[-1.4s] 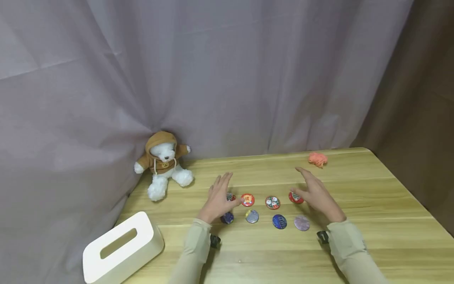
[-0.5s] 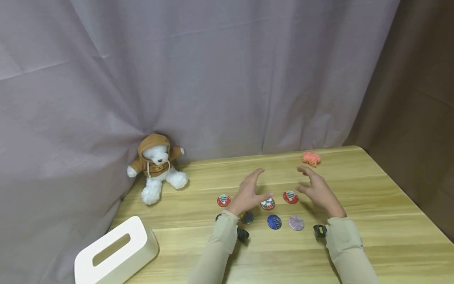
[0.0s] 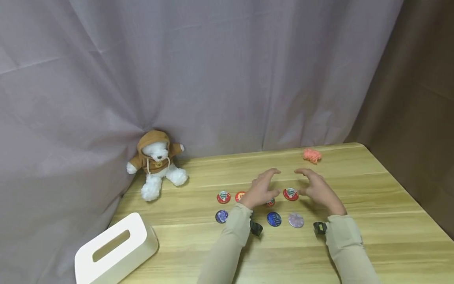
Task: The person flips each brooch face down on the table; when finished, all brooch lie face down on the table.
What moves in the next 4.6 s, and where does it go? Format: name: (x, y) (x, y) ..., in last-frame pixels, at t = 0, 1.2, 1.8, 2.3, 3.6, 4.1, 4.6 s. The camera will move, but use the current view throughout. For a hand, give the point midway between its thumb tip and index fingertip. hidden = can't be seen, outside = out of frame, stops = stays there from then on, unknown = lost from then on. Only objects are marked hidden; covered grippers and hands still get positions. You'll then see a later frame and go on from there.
left hand: (287, 180) (294, 194) (291, 197) (291, 198) (296, 194) (293, 196) (290, 198)
right hand: (303, 180) (299, 194) (301, 197) (300, 198) (302, 195) (300, 194) (298, 195)

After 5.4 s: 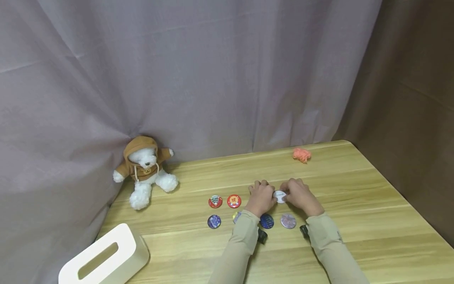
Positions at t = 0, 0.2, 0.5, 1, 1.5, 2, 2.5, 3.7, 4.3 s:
left hand: (281, 198) (281, 198) (280, 189) (273, 178) (262, 185) (260, 200) (263, 202) (259, 195) (260, 192)
right hand: (288, 195) (288, 195) (288, 190) (283, 181) (271, 188) (271, 196) (271, 200) (270, 192) (271, 193)

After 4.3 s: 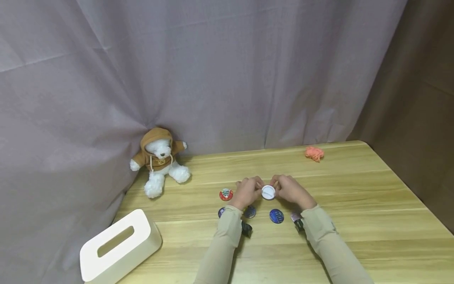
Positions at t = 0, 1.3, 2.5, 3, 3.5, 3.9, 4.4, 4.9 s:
left hand: (270, 188) (274, 197) (255, 183) (250, 190) (249, 197) (248, 197) (249, 195) (249, 188)
right hand: (282, 189) (281, 195) (262, 184) (254, 192) (255, 196) (256, 196) (257, 195) (256, 188)

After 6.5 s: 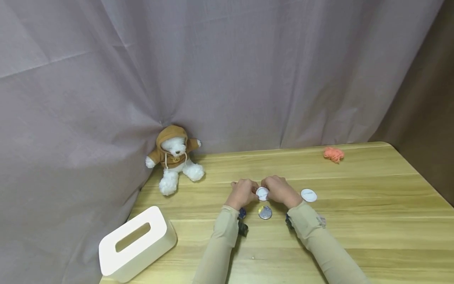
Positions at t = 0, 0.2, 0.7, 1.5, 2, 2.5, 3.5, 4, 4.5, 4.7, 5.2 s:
left hand: (267, 194) (268, 195) (268, 196) (259, 185) (252, 185) (248, 192) (246, 196) (246, 194) (246, 194) (246, 192) (245, 190)
right hand: (273, 194) (275, 195) (274, 198) (262, 185) (253, 185) (253, 195) (253, 194) (253, 193) (253, 192) (253, 191) (256, 190)

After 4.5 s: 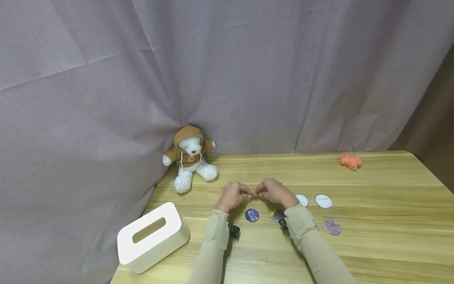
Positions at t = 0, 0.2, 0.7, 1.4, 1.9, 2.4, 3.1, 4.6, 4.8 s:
left hand: (259, 196) (258, 194) (258, 192) (257, 192) (258, 195) (260, 197) (260, 195) (256, 205) (256, 208)
right hand: (265, 194) (266, 193) (269, 192) (268, 192) (267, 195) (267, 197) (266, 197) (265, 209) (265, 211)

